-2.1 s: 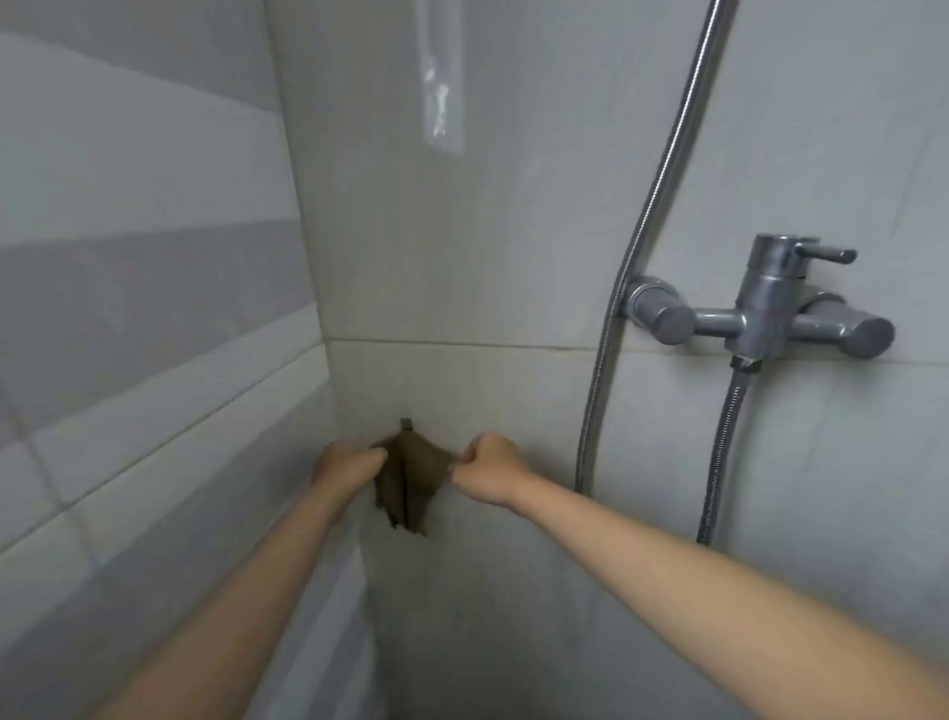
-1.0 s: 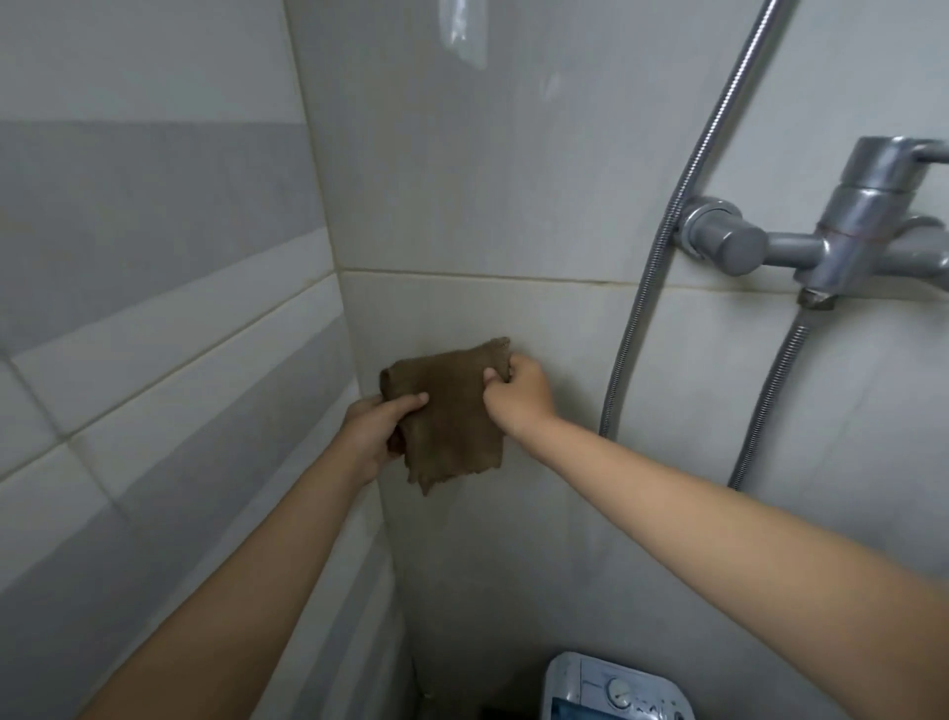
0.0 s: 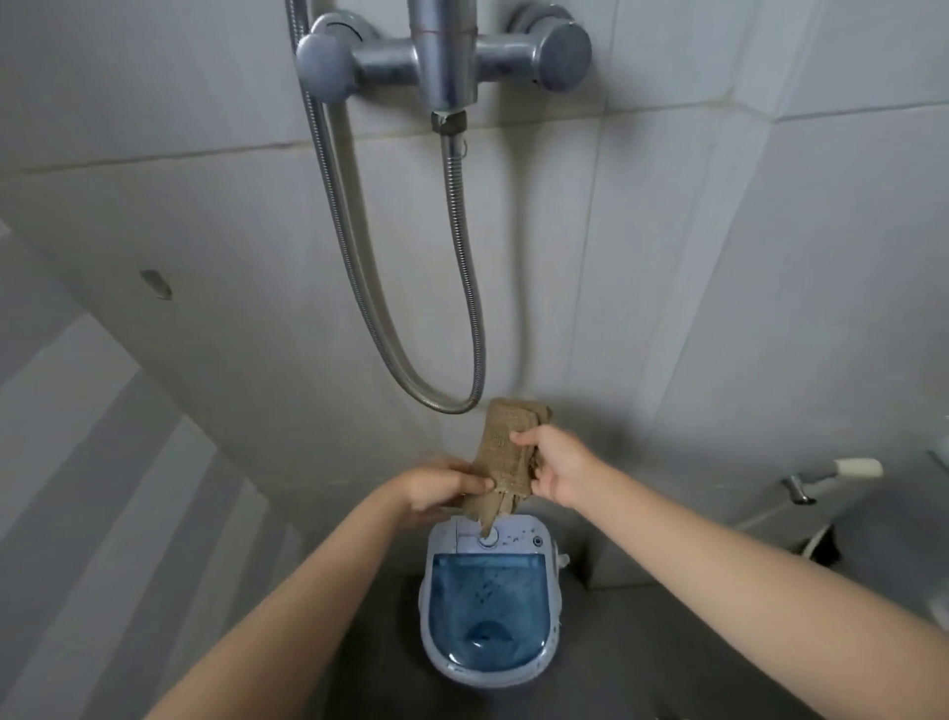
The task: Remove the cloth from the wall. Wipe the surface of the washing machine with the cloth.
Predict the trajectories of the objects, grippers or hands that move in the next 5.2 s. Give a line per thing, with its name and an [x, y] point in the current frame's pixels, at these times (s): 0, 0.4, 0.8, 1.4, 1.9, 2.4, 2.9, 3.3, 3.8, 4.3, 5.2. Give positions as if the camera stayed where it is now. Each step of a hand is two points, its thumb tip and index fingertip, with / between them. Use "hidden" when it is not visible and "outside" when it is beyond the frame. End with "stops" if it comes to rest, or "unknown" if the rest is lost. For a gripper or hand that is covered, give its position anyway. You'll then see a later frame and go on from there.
brown cloth: [506, 457] [547, 472] [531, 507] [520, 543] [487, 552] [442, 530] [431, 588] [433, 637] [451, 674] [489, 692] [545, 536]
left hand: [492, 487]/[491, 484] [527, 481]/[549, 489] [522, 507]/[528, 504] [510, 531]/[514, 535] [459, 635]/[433, 559] [438, 676]/[429, 583] [445, 671]/[434, 581] [445, 674]/[433, 587] [447, 670]/[429, 581] [448, 677]/[429, 582] [465, 677]/[438, 579]
right hand: [509, 444]/[502, 434] [555, 476]/[544, 452] [554, 510]/[538, 490] [520, 541]/[516, 535] [488, 554]/[489, 544] [456, 547]/[448, 523] [448, 594]/[426, 573] [449, 640]/[422, 618] [464, 674]/[437, 659] [512, 689]/[481, 683] [547, 555]/[543, 524]

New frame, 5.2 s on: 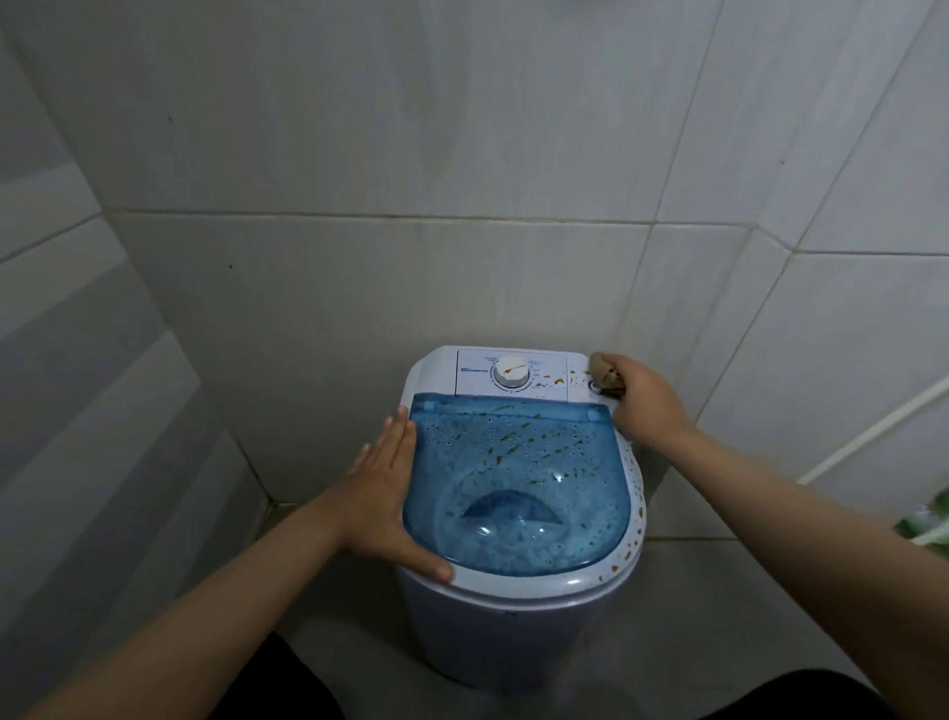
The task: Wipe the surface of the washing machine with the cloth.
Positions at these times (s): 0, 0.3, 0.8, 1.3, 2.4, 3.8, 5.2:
brown cloth: [605, 374] [617, 405] [645, 478] [623, 517] [559, 448] [541, 358] [510, 386]
left hand: [454, 574]/[415, 412] [455, 574]/[415, 414] [458, 600]/[424, 426] [457, 581]/[416, 418] [456, 581]/[415, 419] [456, 576]/[416, 416] [454, 571]/[413, 414]
right hand: [607, 405]/[601, 358] [632, 433]/[617, 382] [656, 508]/[637, 445] [665, 579]/[645, 510] [578, 484]/[562, 453] [563, 373]/[539, 352] [547, 399]/[497, 373]

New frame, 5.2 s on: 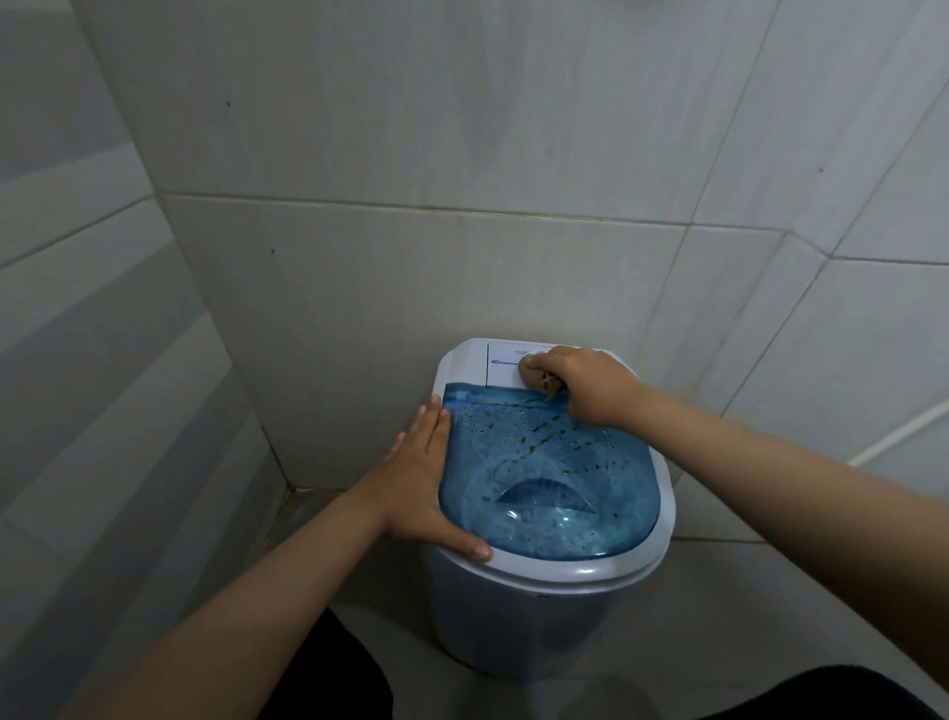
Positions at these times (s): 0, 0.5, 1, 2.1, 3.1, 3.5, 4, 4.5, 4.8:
brown cloth: [541, 379] [466, 352] [480, 392] [605, 421] [593, 442] [561, 398] [578, 477] [553, 414] [526, 396]
right hand: [578, 392]/[528, 365] [487, 358]/[462, 349] [516, 401]/[461, 370] [635, 444]/[589, 395] [631, 464]/[577, 441] [601, 422]/[562, 395] [619, 503]/[570, 443] [586, 426]/[548, 407] [559, 406]/[527, 396]

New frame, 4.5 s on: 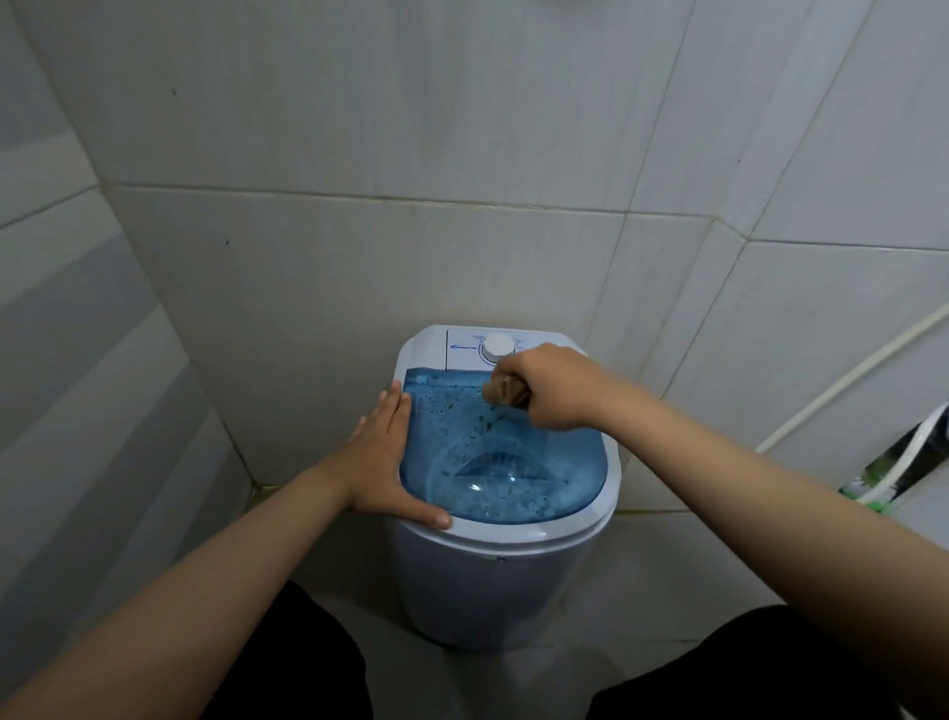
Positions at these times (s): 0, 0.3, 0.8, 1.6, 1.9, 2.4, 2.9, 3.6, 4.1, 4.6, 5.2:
brown cloth: [506, 389] [482, 376] [500, 447] [438, 387] [455, 444] [485, 488] [455, 424] [501, 467] [513, 465] [534, 447] [496, 486]
right hand: [536, 398]/[501, 383] [513, 384]/[483, 376] [536, 462]/[489, 429] [470, 394]/[439, 385] [477, 451]/[430, 415] [523, 487]/[458, 477] [478, 434]/[440, 403] [533, 467]/[475, 469] [540, 466]/[487, 471] [545, 443]/[536, 450] [533, 490]/[459, 481]

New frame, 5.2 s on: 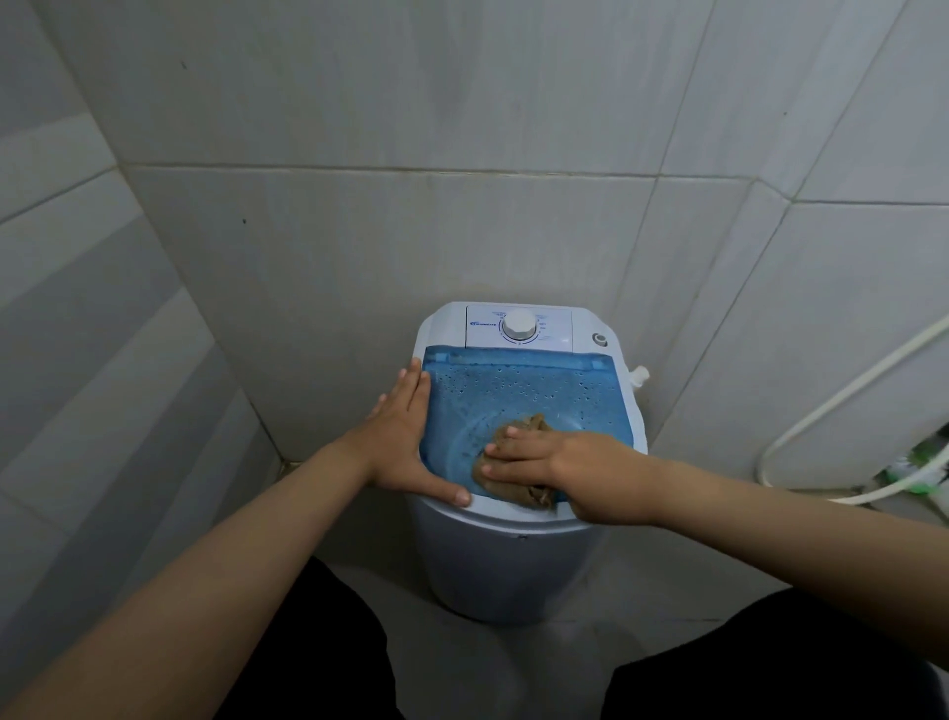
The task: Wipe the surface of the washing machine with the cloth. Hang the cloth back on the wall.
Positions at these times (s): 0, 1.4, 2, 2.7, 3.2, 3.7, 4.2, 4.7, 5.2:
brown cloth: [517, 465] [555, 492] [613, 431] [547, 304] outside hidden hidden outside outside
left hand: [472, 501]/[428, 365] [473, 500]/[428, 366] [497, 500]/[462, 362] [539, 293]/[532, 296] outside unknown
right hand: [556, 469]/[480, 459] [583, 531]/[532, 470] [641, 427]/[598, 418] [574, 296]/[590, 279] outside unknown

